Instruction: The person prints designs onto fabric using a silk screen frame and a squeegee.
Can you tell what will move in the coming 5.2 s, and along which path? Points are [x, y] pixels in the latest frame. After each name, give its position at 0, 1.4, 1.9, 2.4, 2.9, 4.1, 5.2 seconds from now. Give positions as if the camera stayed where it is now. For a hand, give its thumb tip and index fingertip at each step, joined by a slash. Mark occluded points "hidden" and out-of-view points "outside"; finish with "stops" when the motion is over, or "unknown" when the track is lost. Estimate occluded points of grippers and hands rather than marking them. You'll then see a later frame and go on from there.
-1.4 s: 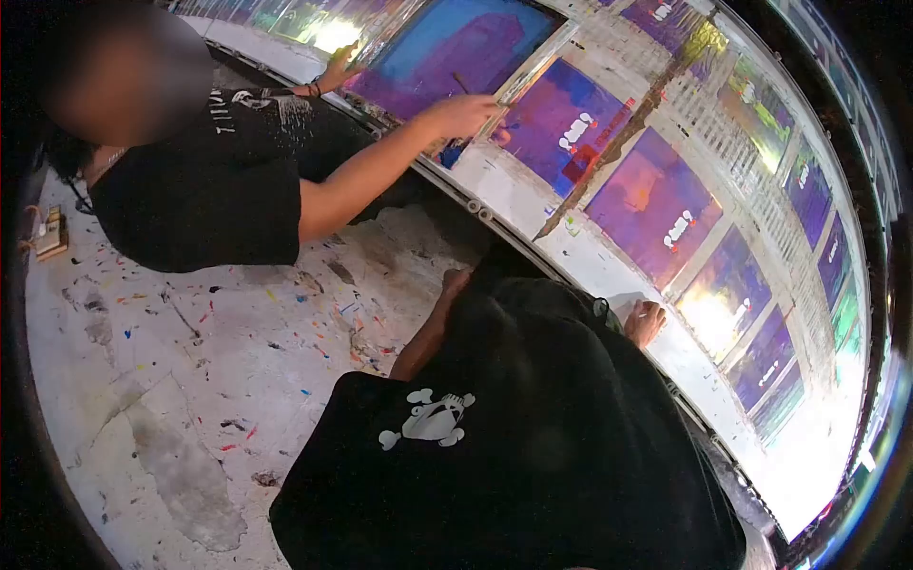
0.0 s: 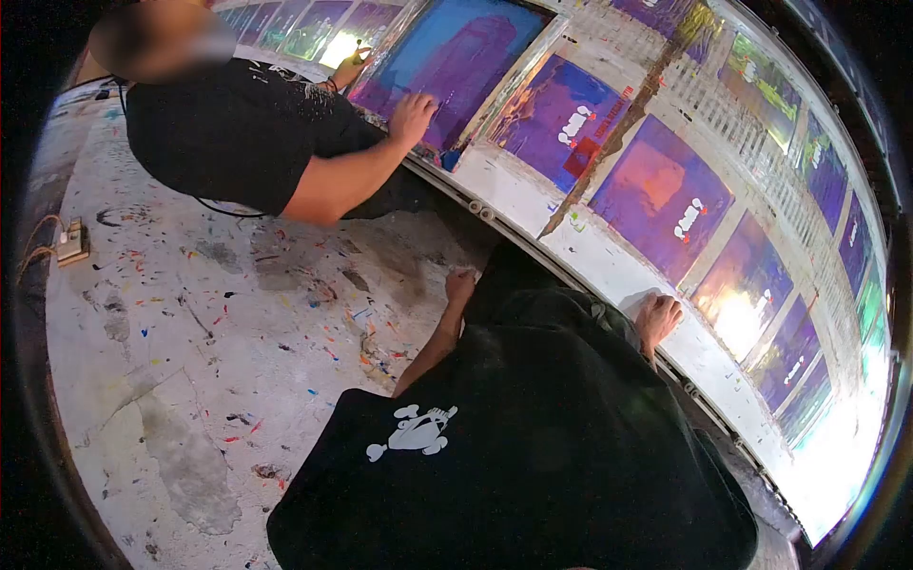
left hand: [474, 269]/[470, 275] [478, 263]/[473, 270] [604, 216]/[603, 227] [508, 345]/[508, 348] [522, 374]/[522, 375] [619, 288]/[613, 286] [605, 405]/[596, 405]
right hand: [654, 295]/[660, 301] [656, 296]/[661, 302] [663, 307]/[667, 309] [667, 317]/[675, 317] [667, 318]/[674, 317] [690, 344]/[694, 341] [734, 412]/[739, 407]

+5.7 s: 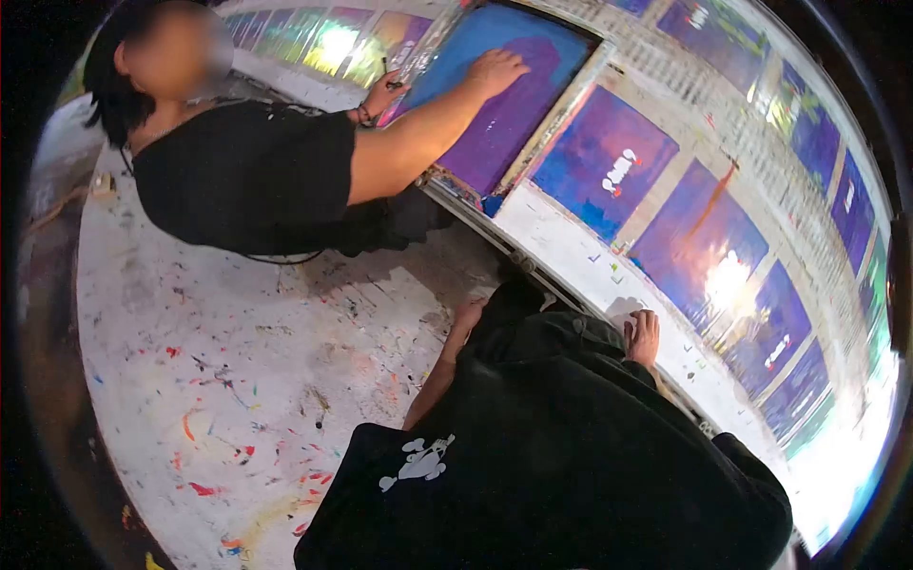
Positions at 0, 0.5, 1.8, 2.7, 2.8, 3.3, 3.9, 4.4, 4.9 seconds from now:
left hand: [486, 297]/[483, 301] [496, 303]/[490, 304] [573, 341]/[570, 331] [571, 381]/[570, 384] [571, 389]/[572, 394] [741, 366]/[738, 360] [649, 441]/[645, 439] [681, 444]/[675, 443] [684, 446]/[679, 445]
right hand: [628, 323]/[634, 314] [631, 323]/[637, 314] [703, 358]/[704, 353] [704, 403]/[705, 404] [708, 407]/[708, 408] [713, 406]/[714, 408] [730, 431]/[731, 430] [774, 452]/[775, 451] [773, 472]/[774, 473]

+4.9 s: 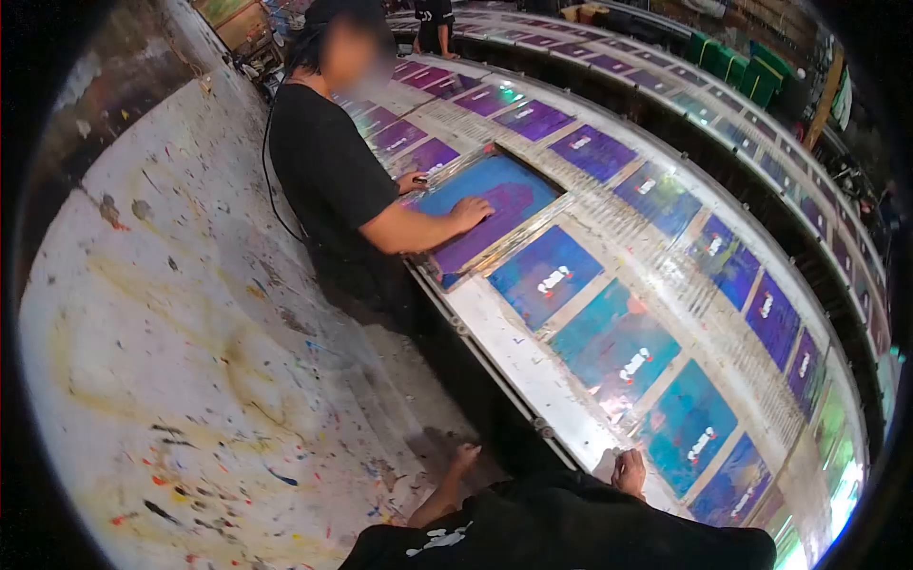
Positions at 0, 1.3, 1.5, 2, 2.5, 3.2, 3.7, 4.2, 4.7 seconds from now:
left hand: [480, 442]/[476, 445] [493, 490]/[491, 492] [491, 493]/[487, 493] [534, 523]/[529, 524] [533, 556]/[527, 558] [542, 563]/[535, 564] [548, 557]/[539, 560] [565, 563]/[558, 565] outside
right hand: [621, 462]/[622, 462] [645, 507]/[652, 495] [646, 507]/[651, 497] [656, 520]/[659, 513] [659, 530]/[662, 525] [661, 529]/[663, 524] [679, 533]/[681, 529] [688, 540]/[690, 537] [704, 545]/[705, 542]

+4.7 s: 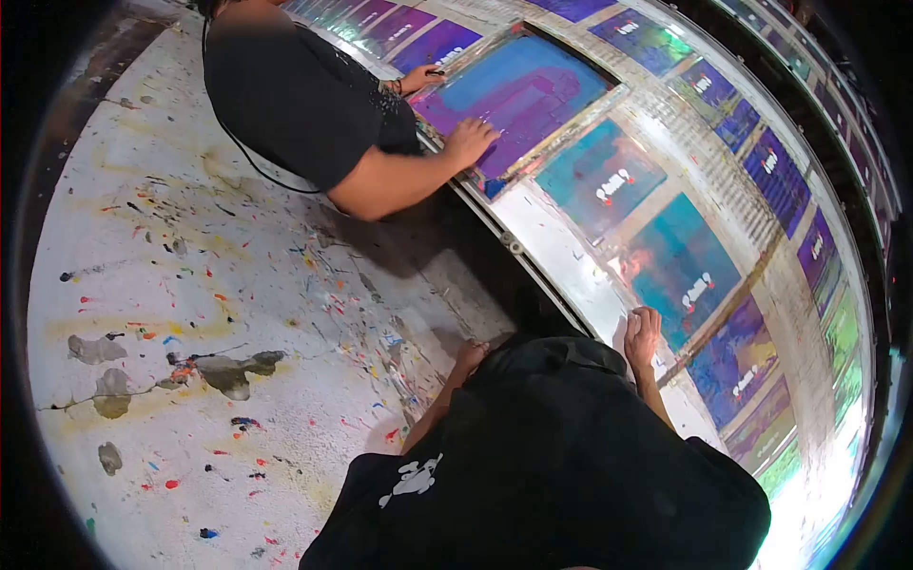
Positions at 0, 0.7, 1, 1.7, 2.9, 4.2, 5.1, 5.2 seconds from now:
left hand: [490, 345]/[485, 347] [540, 408]/[542, 409] [553, 427]/[550, 428] [556, 440]/[560, 443] [597, 491]/[593, 489] [608, 491]/[601, 490] [627, 519]/[623, 519] [634, 521]/[630, 521]
right hand: [634, 316]/[636, 314] [678, 407]/[680, 406] [682, 431]/[683, 432] [688, 438]/[688, 439] [713, 475]/[714, 475] [722, 494]/[722, 493] [721, 508]/[729, 501] [722, 509]/[731, 502]

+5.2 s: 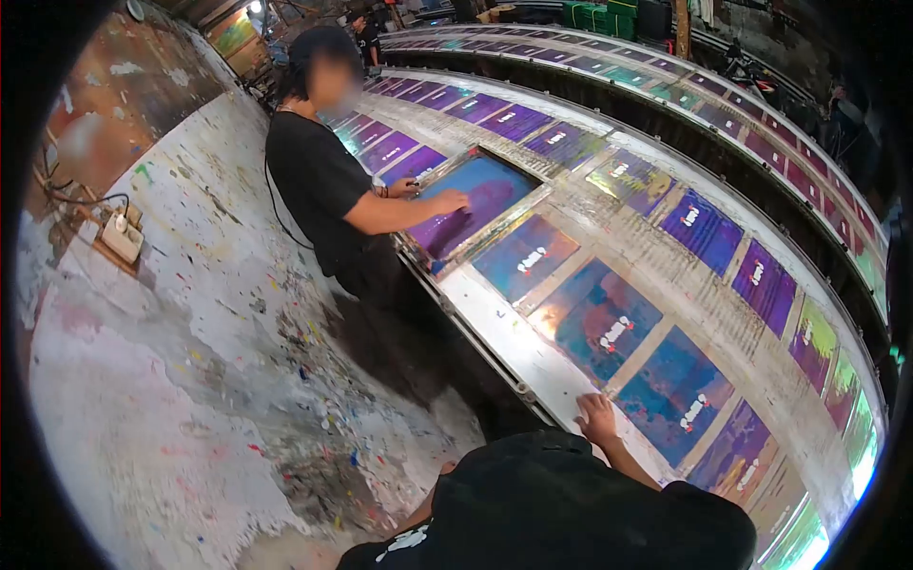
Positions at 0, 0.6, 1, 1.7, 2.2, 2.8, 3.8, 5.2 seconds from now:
left hand: [472, 457]/[470, 461] [501, 492]/[500, 496] [506, 504]/[503, 505] [527, 509]/[519, 505] [552, 538]/[547, 540] outside outside [567, 569]/[563, 568]
right hand: [578, 421]/[580, 401] [585, 429]/[581, 411] [604, 457]/[605, 447] [630, 485]/[629, 483] [658, 506]/[658, 503] [660, 526]/[659, 518] [661, 535]/[663, 523] [663, 533]/[664, 523]

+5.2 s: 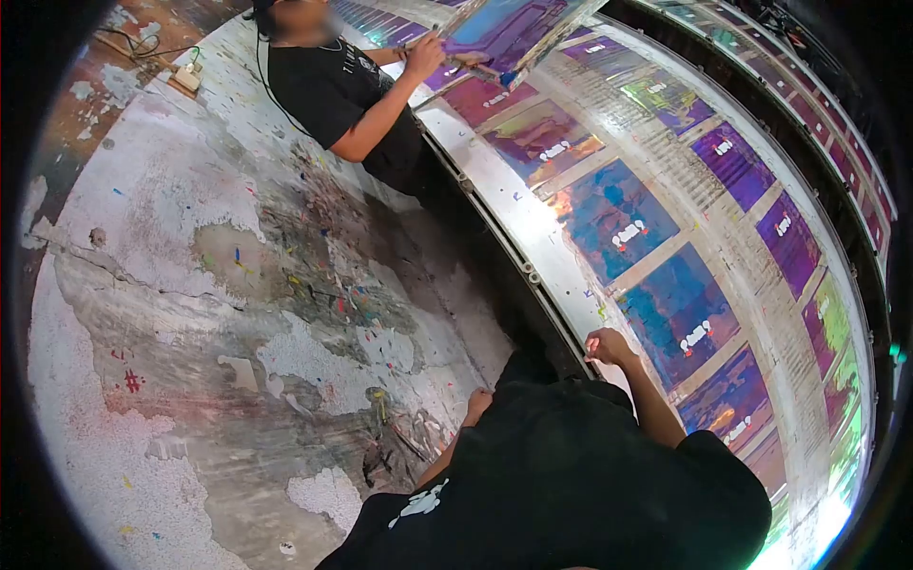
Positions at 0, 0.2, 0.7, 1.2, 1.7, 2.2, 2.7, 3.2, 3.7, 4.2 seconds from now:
small wooden squeegee: [469, 58] [469, 58] [474, 19] [482, 18] [493, 17] [503, 19] [501, 28] stops
left hand: [492, 391]/[490, 392] [486, 362]/[482, 362] [469, 46]/[468, 34] [471, 39]/[478, 31] [477, 37]/[485, 30] [497, 46]/[506, 36] [521, 246]/[514, 252] [502, 359]/[494, 357] [510, 389]/[502, 392] [510, 388]/[503, 390]

